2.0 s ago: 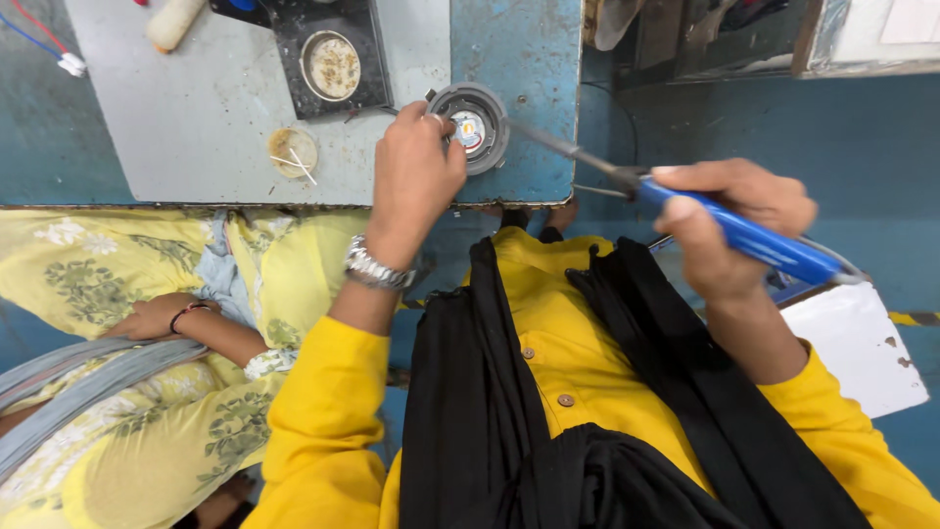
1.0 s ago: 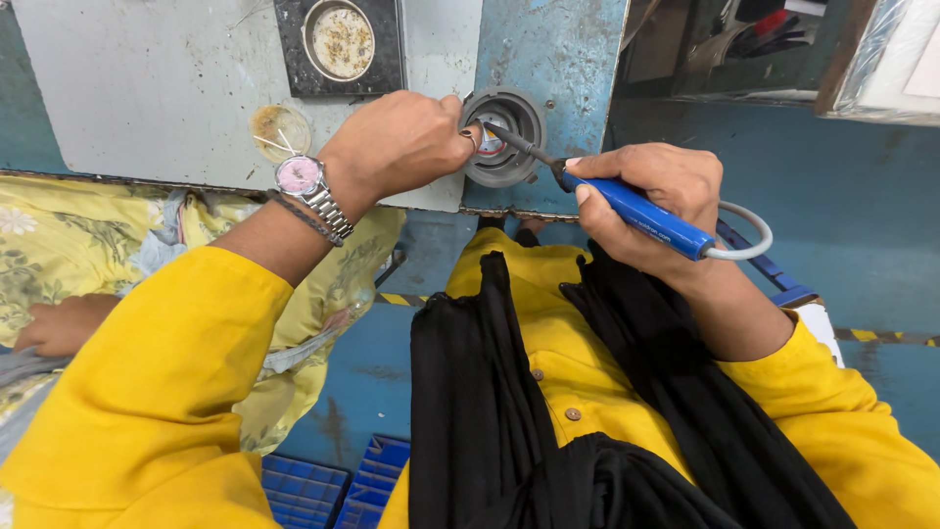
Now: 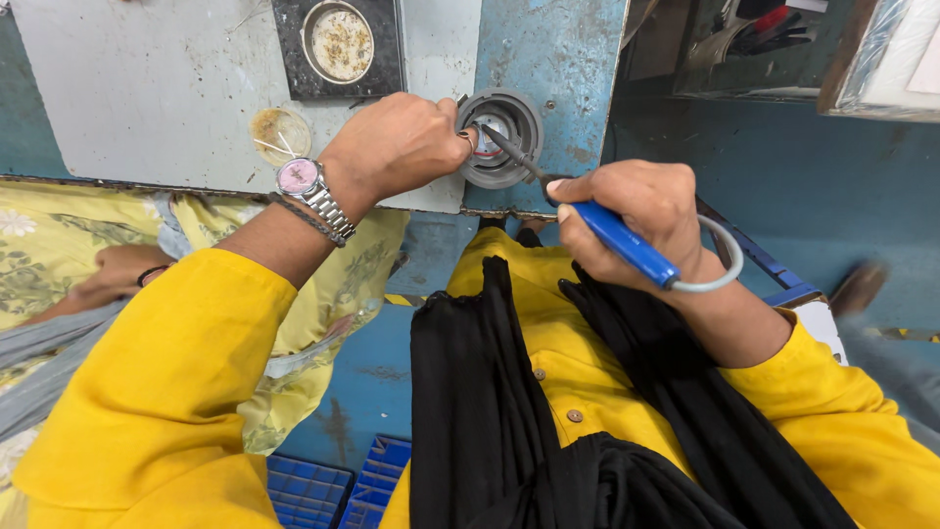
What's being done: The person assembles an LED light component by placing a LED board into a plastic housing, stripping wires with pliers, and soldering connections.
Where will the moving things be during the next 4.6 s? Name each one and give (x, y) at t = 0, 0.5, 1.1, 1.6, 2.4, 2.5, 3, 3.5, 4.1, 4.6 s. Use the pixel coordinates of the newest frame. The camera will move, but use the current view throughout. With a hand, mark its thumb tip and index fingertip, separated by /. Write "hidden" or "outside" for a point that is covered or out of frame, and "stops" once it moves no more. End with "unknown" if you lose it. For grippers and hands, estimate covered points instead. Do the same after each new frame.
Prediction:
blue soldering iron: (585, 210) (597, 201) (606, 198) (598, 200) (692, 206) (705, 212) (732, 191) (751, 184) stops
round gray LED housing with board and cable: (498, 138) (505, 128) (502, 127) (501, 124) (488, 115) (489, 112) (482, 104) (467, 103) (467, 105) (459, 117)
left hand: (452, 142)/(451, 133) (466, 152)/(468, 142) (458, 155)/(464, 143) (458, 155)/(468, 144) (473, 176)/(458, 138) (484, 180)/(459, 116) (452, 105)/(450, 103) (454, 104)/(448, 105) (435, 122)/(441, 113) (435, 134)/(427, 119)
right hand: (566, 207)/(560, 193) (588, 189)/(586, 168) (593, 189)/(592, 171) (583, 194)/(581, 176) (688, 203)/(688, 178) (711, 205)/(707, 182) (759, 197)/(755, 173) (782, 194)/(779, 162) (778, 193)/(777, 162) (779, 186)/(773, 162)

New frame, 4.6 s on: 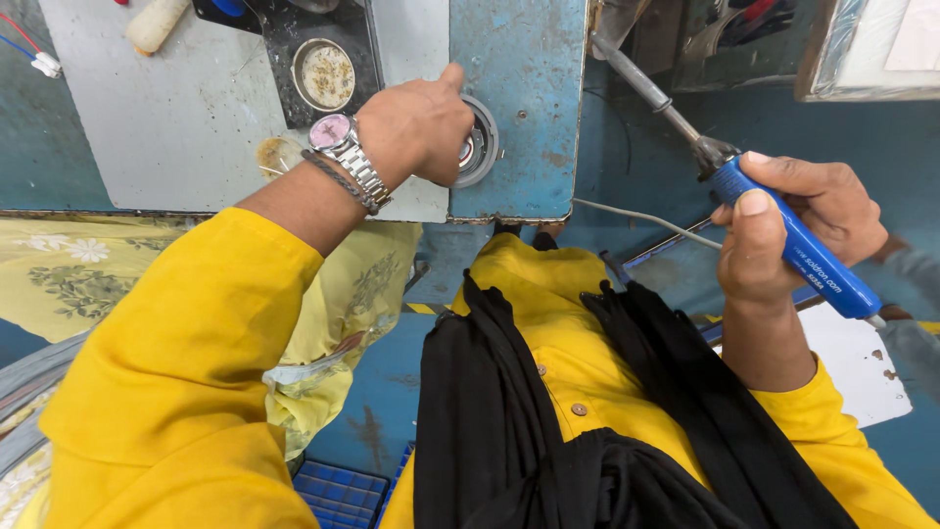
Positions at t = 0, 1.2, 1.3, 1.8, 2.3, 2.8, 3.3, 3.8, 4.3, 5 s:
blue soldering iron: (737, 182) (737, 186) (725, 185) (703, 210) (699, 230) (667, 245) (653, 249) (646, 248) (644, 247) (633, 246)
round gray LED housing with board and cable: (460, 141) (478, 124) (488, 127) (512, 159) stops
left hand: (438, 158)/(431, 146) (472, 139)/(455, 121) (479, 135)/(465, 128) (488, 173)/(494, 169) (499, 177)/(499, 173) (503, 181)/(495, 182) (505, 172)/(493, 179) (508, 173)/(495, 179) stops
right hand: (759, 189)/(758, 166) (762, 199)/(769, 163) (752, 200)/(759, 167) (735, 216)/(729, 190) (732, 240)/(724, 212) (689, 256)/(687, 229) (665, 255)/(667, 233) (658, 255)/(660, 234) (657, 252)/(658, 231) (642, 251)/(643, 232)

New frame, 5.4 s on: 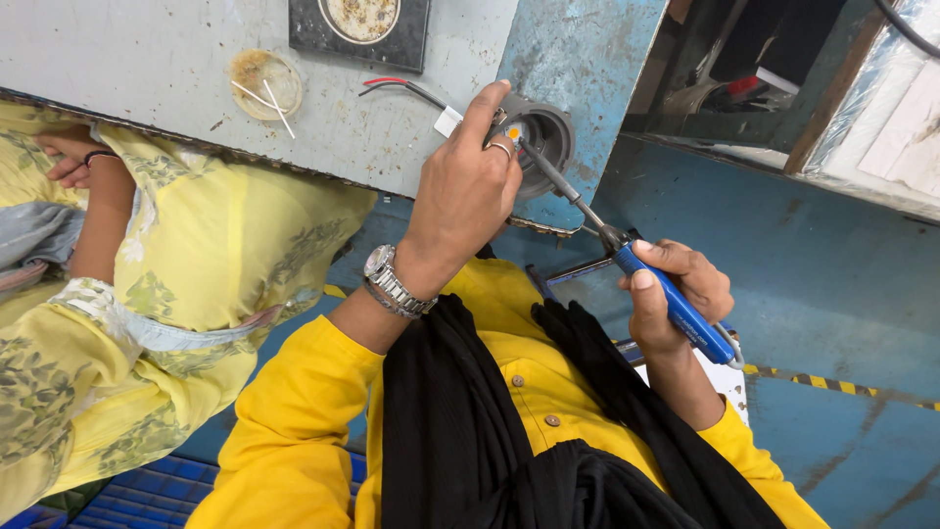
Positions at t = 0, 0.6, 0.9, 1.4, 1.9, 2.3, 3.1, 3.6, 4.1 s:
blue soldering iron: (630, 259) (633, 258) (639, 257) (648, 256) (680, 250) (684, 252) (546, 126) (377, 52) outside
round gray LED housing with board and cable: (524, 145) (525, 145) (526, 145) (524, 146) (523, 145) (521, 149) (502, 153) (496, 167) (386, 258)
left hand: (514, 156)/(501, 153) (509, 158)/(500, 155) (510, 157)/(497, 157) (504, 156)/(496, 154) (506, 160)/(501, 156) (511, 165)/(508, 156) (491, 157)/(485, 141) (480, 174)/(474, 167) (389, 276)/(383, 260)
right hand: (641, 267)/(644, 245) (645, 266)/(646, 244) (651, 266)/(651, 245) (671, 272)/(665, 250) (705, 267)/(691, 245) (711, 269)/(694, 249) (599, 126)/(598, 64) (437, 33)/outside outside

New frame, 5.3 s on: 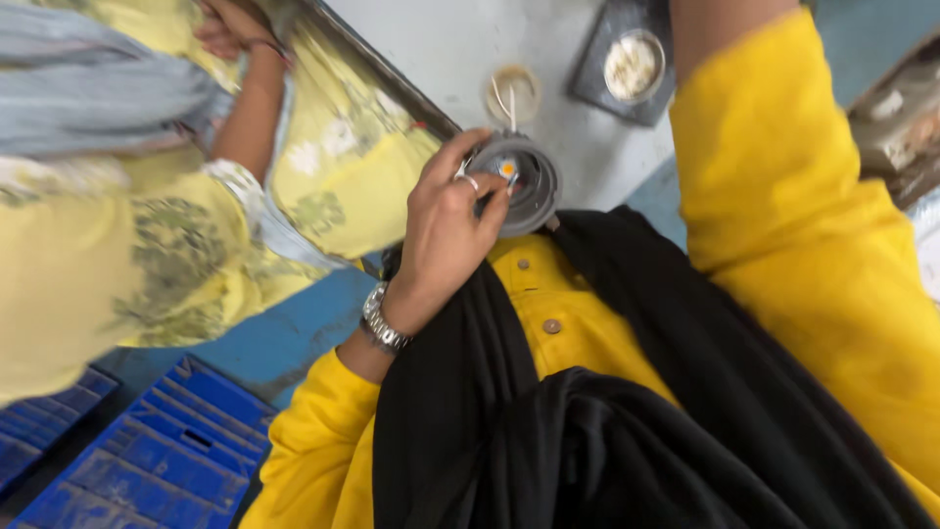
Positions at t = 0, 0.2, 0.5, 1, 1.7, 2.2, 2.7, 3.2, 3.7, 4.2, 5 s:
round gray LED housing with board and cable: (511, 184) (544, 212) (557, 228) (571, 238) (570, 229) (570, 226) (570, 225) (569, 224) (569, 226) (570, 239) (591, 252)
red-handled pliers: hidden (631, 116) (619, 298) (618, 282) (619, 269) (618, 270) (617, 270) (618, 270) (618, 268) (666, 269) (627, 151)
left hand: (503, 192)/(503, 179) (534, 219)/(536, 205) (551, 231)/(551, 219) (563, 248)/(561, 236) (554, 234)/(552, 215) (553, 237)/(555, 218) (553, 235)/(554, 206) (553, 235)/(553, 199) (554, 234)/(553, 209) (563, 242)/(562, 233) (565, 230)/(575, 237)

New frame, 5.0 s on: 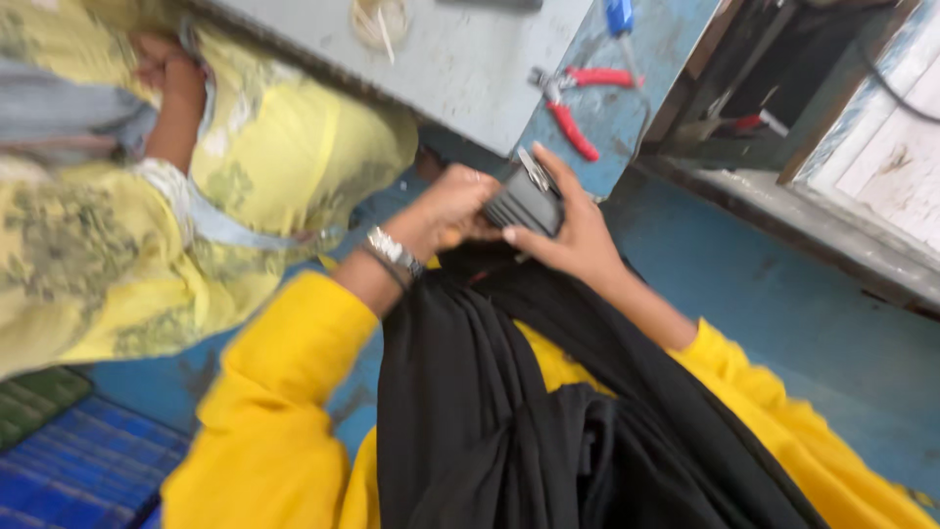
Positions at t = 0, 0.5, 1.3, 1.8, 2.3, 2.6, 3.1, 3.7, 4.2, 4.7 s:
round gray LED housing with board and cable: (524, 200) (465, 118) (449, 101) (442, 103) stops
left hand: (504, 186)/(516, 191) (446, 122)/(446, 116) (436, 114)/(437, 100) (435, 110)/(423, 108) (425, 110)/(423, 109) (426, 114)/(423, 112) stops
right hand: (518, 241)/(543, 154) (454, 155)/(487, 88) (460, 114)/(449, 94) (454, 98)/(459, 92) (456, 97)/(460, 97) (454, 109)/(453, 104) (454, 106)/(458, 105) (448, 107)/(457, 100) (455, 108)/(456, 103) (456, 116)/(453, 110)

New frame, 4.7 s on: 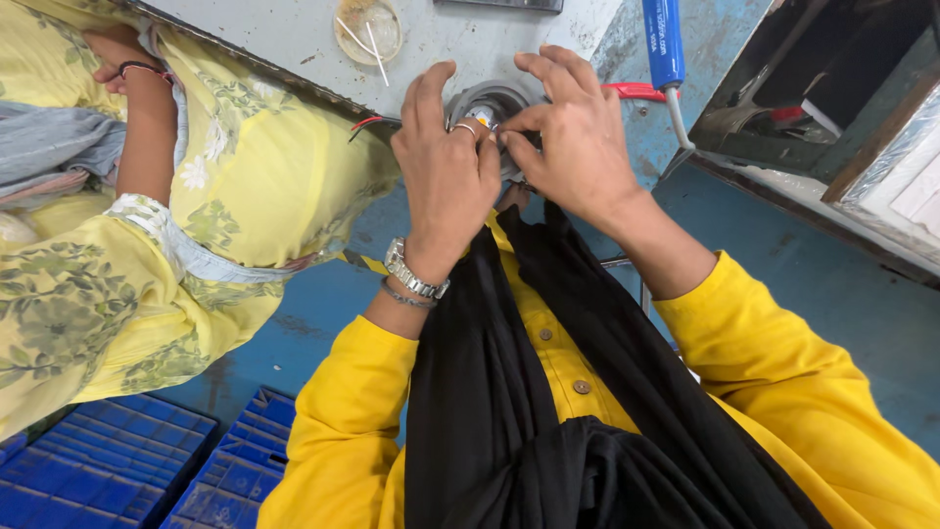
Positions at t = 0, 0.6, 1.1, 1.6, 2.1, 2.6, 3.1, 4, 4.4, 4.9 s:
white cotton swab: (354, 37) (354, 37) (354, 37) (354, 37) (354, 37) (354, 37) (354, 37) (358, 18) (360, 9) outside
left hand: (487, 141)/(478, 138) (494, 139)/(485, 142) (488, 143)/(487, 126) (488, 142)/(489, 128) (492, 141)/(487, 135) (490, 140)/(483, 139) (492, 144)/(486, 137) (496, 140)/(484, 123) (495, 134)/(482, 117) (489, 133)/(478, 114)
right hand: (513, 142)/(510, 134) (505, 135)/(507, 133) (504, 139)/(509, 129) (516, 122)/(520, 113) (561, 126)/(560, 117) (518, 144)/(510, 133) (510, 142)/(513, 134) unknown

